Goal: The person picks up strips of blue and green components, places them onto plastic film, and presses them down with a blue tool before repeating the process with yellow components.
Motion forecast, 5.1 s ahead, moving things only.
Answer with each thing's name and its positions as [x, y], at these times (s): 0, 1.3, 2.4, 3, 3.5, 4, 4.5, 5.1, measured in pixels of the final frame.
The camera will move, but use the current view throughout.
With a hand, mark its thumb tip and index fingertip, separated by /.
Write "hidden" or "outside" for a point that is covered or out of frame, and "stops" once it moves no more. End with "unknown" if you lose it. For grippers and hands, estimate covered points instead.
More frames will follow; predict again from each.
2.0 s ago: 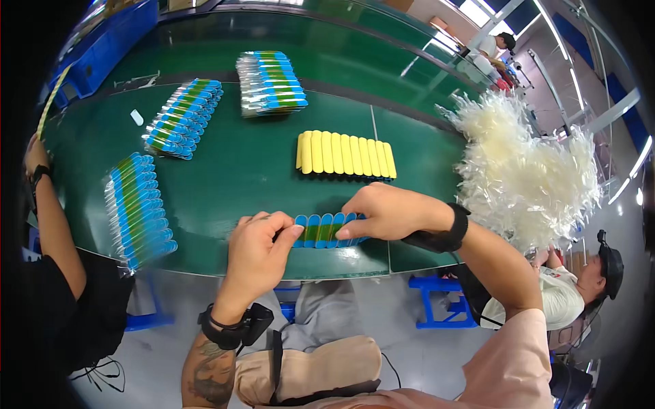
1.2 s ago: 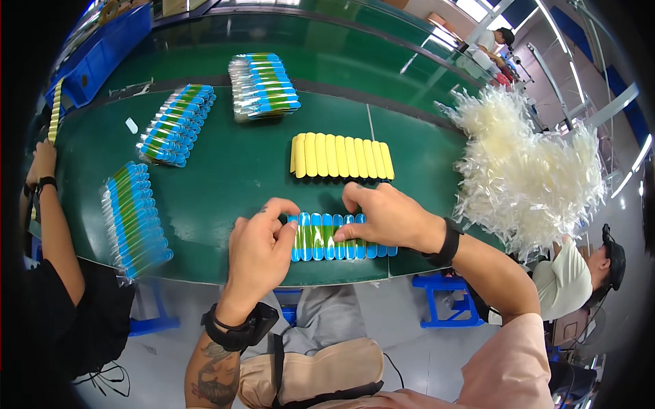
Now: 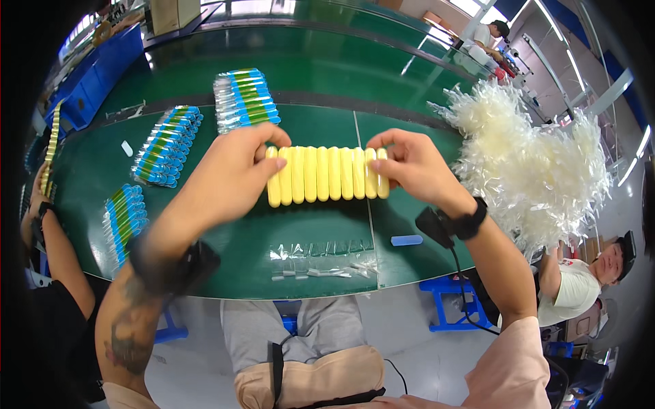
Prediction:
blue, green and yellow nail file strip: [127, 220] [127, 220] [127, 220] [127, 220] [127, 220] [129, 230] [55, 207] [44, 203]
clear plastic film piece: [322, 260] hidden [538, 148] hidden hidden hidden hidden hidden
clear plastic film piece: hidden hidden hidden hidden hidden hidden [82, 226] [68, 222]
left hand: [276, 164]/[280, 147] [253, 243]/[259, 224] [255, 252]/[260, 237] [241, 287]/[236, 281] [157, 290]/[132, 257] [137, 268]/[133, 257] [35, 241]/[43, 218] unknown
right hand: [371, 165]/[368, 152] [283, 259]/[285, 244] [535, 144]/[537, 139] [290, 284]/[284, 258] [162, 268]/[191, 277] [156, 267]/[195, 275] [157, 270]/[196, 273] [152, 291]/[135, 240]

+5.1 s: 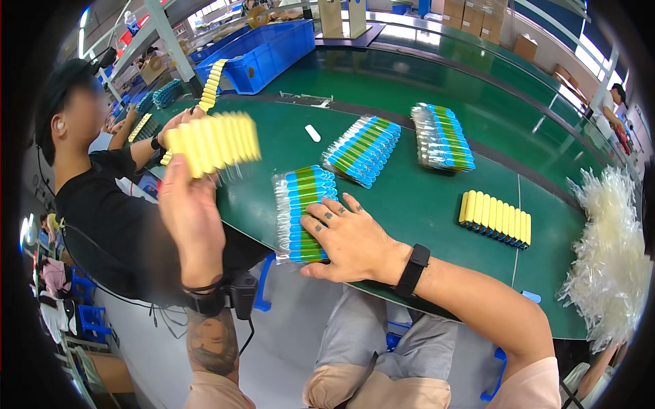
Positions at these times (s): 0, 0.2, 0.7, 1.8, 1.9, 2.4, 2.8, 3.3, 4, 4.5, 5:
blue, green and yellow nail file strip: [213, 143] [182, 131] [432, 280] [469, 310] [469, 310] [470, 313] [470, 313] [470, 313] [470, 313] [476, 308] [479, 277]
small blue tool: [531, 297] [531, 297] [531, 297] [531, 297] [531, 297] [521, 296] [491, 289] [480, 287] [509, 294] [536, 290] [536, 290]
clear plastic film piece: [231, 173] [218, 149] hidden [472, 287] stops
left hand: [174, 159]/[186, 141] [131, 168]/[144, 145] [417, 345]/[408, 301] [424, 317]/[443, 310] [421, 318]/[441, 310] [433, 283]/[444, 273] [435, 281]/[443, 273] [427, 280]/[436, 269] [426, 282]/[432, 268] [448, 303]/[456, 280] [458, 269]/[454, 270]
right hand: [309, 269]/[308, 219] [312, 265]/[311, 217] [404, 321]/[412, 307] [509, 329]/[508, 320] [510, 331]/[508, 322] [526, 302]/[532, 296] [496, 294]/[503, 291] [484, 291]/[494, 289] [508, 300]/[519, 297] [519, 295]/[523, 279] [472, 279]/[475, 275]

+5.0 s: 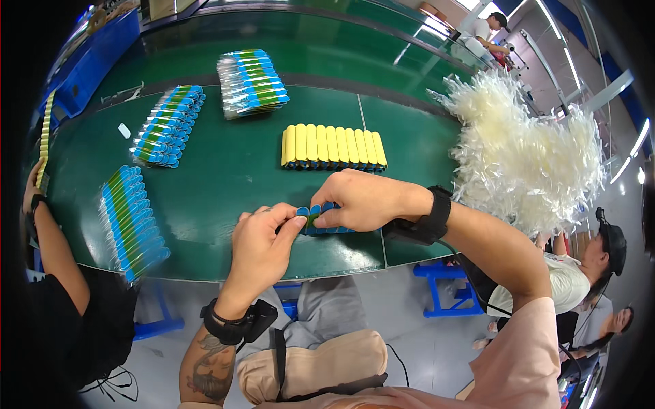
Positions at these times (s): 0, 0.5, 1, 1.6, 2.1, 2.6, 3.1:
blue, green and yellow nail file strip: [336, 218] [338, 225] [339, 221] [337, 224] [342, 231] [340, 225] [356, 336]
left hand: [299, 220]/[297, 221] [301, 219]/[299, 224] [299, 222]/[296, 229] [293, 223]/[289, 230] [294, 222]/[292, 221] [296, 249]/[303, 220] [295, 323]/[304, 315]
right hand: [320, 225]/[325, 219] [322, 229]/[332, 222] [340, 234]/[346, 222] [350, 237]/[364, 222] [350, 229]/[372, 217] [381, 240]/[370, 214] [436, 297]/[432, 292]

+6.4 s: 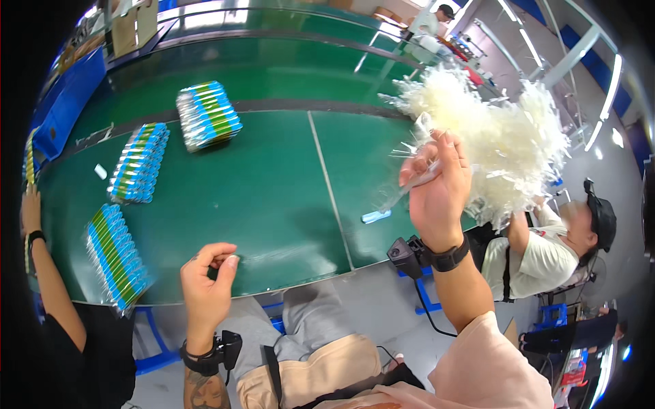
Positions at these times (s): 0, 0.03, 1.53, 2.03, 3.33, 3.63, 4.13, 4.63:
blue, green and yellow nail file strip: [117, 256] [117, 256] [117, 256] [117, 256] [41, 249] [35, 243] hidden [230, 269]
clear plastic film piece: hidden hidden hidden hidden hidden [60, 263] [37, 249] [192, 258]
left hand: [235, 258]/[234, 248] [235, 257]/[234, 248] [247, 264]/[244, 253] [246, 270]/[243, 263] unknown
right hand: [451, 134]/[434, 138] [462, 135]/[445, 138] [528, 122]/[533, 104] [306, 260]/[309, 249] [135, 285]/[169, 280] [137, 285]/[172, 280] [127, 277]/[169, 281] [247, 341]/[220, 257]

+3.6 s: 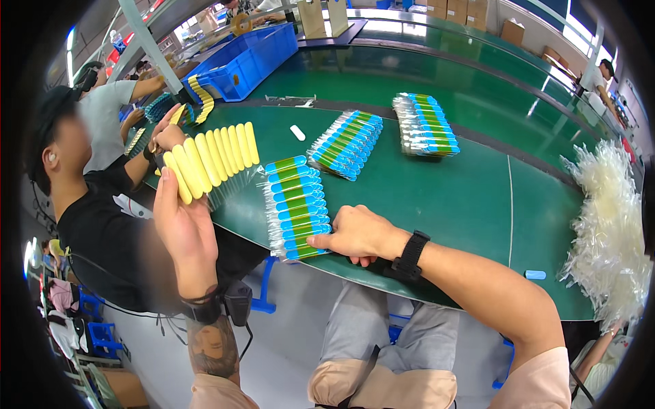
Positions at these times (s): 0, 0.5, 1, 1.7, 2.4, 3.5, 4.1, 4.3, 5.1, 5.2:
blue, green and yellow nail file strip: [212, 158] [183, 133] [445, 273] [476, 338] [476, 308] [465, 290] [460, 290] [460, 288] stops
small blue tool: [535, 274] [535, 274] [535, 274] [535, 274] [535, 274] [528, 276] [497, 273] [484, 272] [508, 278] [510, 279]
clear plastic film piece: [233, 188] [204, 164] [407, 249] hidden hidden [468, 265] [434, 261] [454, 265] [467, 264] [467, 264]
left hand: [161, 170]/[177, 153] [148, 136]/[166, 124] [428, 308]/[438, 295] [447, 325]/[444, 260] [435, 309]/[455, 298] [416, 308]/[435, 282] [418, 307]/[420, 288] [416, 301]/[422, 286] [409, 289]/[417, 279] [409, 288]/[419, 276]
right hand: [312, 243]/[348, 254] [309, 233]/[346, 254] [430, 333]/[432, 257] [497, 371]/[491, 361] [519, 313]/[516, 302] [528, 278]/[536, 272] [453, 270]/[458, 261] [487, 278]/[496, 272] [516, 284]/[521, 282] [516, 286]/[520, 282]

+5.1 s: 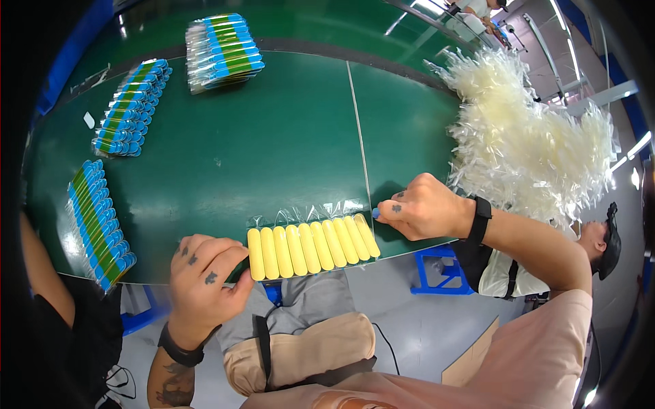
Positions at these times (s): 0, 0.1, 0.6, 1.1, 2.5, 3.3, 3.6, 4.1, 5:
blue, green and yellow nail file strip: [312, 247] [312, 247] [297, 215] [297, 218] [313, 211] [317, 251] [350, 385] [307, 127] [295, 136]
small blue tool: [377, 213] [380, 214] hidden hidden hidden hidden [415, 208] stops
left hand: [245, 267]/[244, 259] [246, 266]/[245, 252] [261, 205]/[258, 207] [262, 202]/[257, 209] [246, 194]/[248, 198] [263, 265]/[271, 262] [277, 372]/[283, 374] [240, 162]/[233, 121] [228, 210]/[234, 198]
right hand: [390, 217]/[397, 214] [392, 219]/[396, 214] [296, 236]/[298, 200] [277, 223]/[289, 211] [311, 202]/[338, 189] [376, 256]/[372, 250] [413, 345]/[403, 343] [348, 141]/[357, 115] [405, 164]/[400, 172]

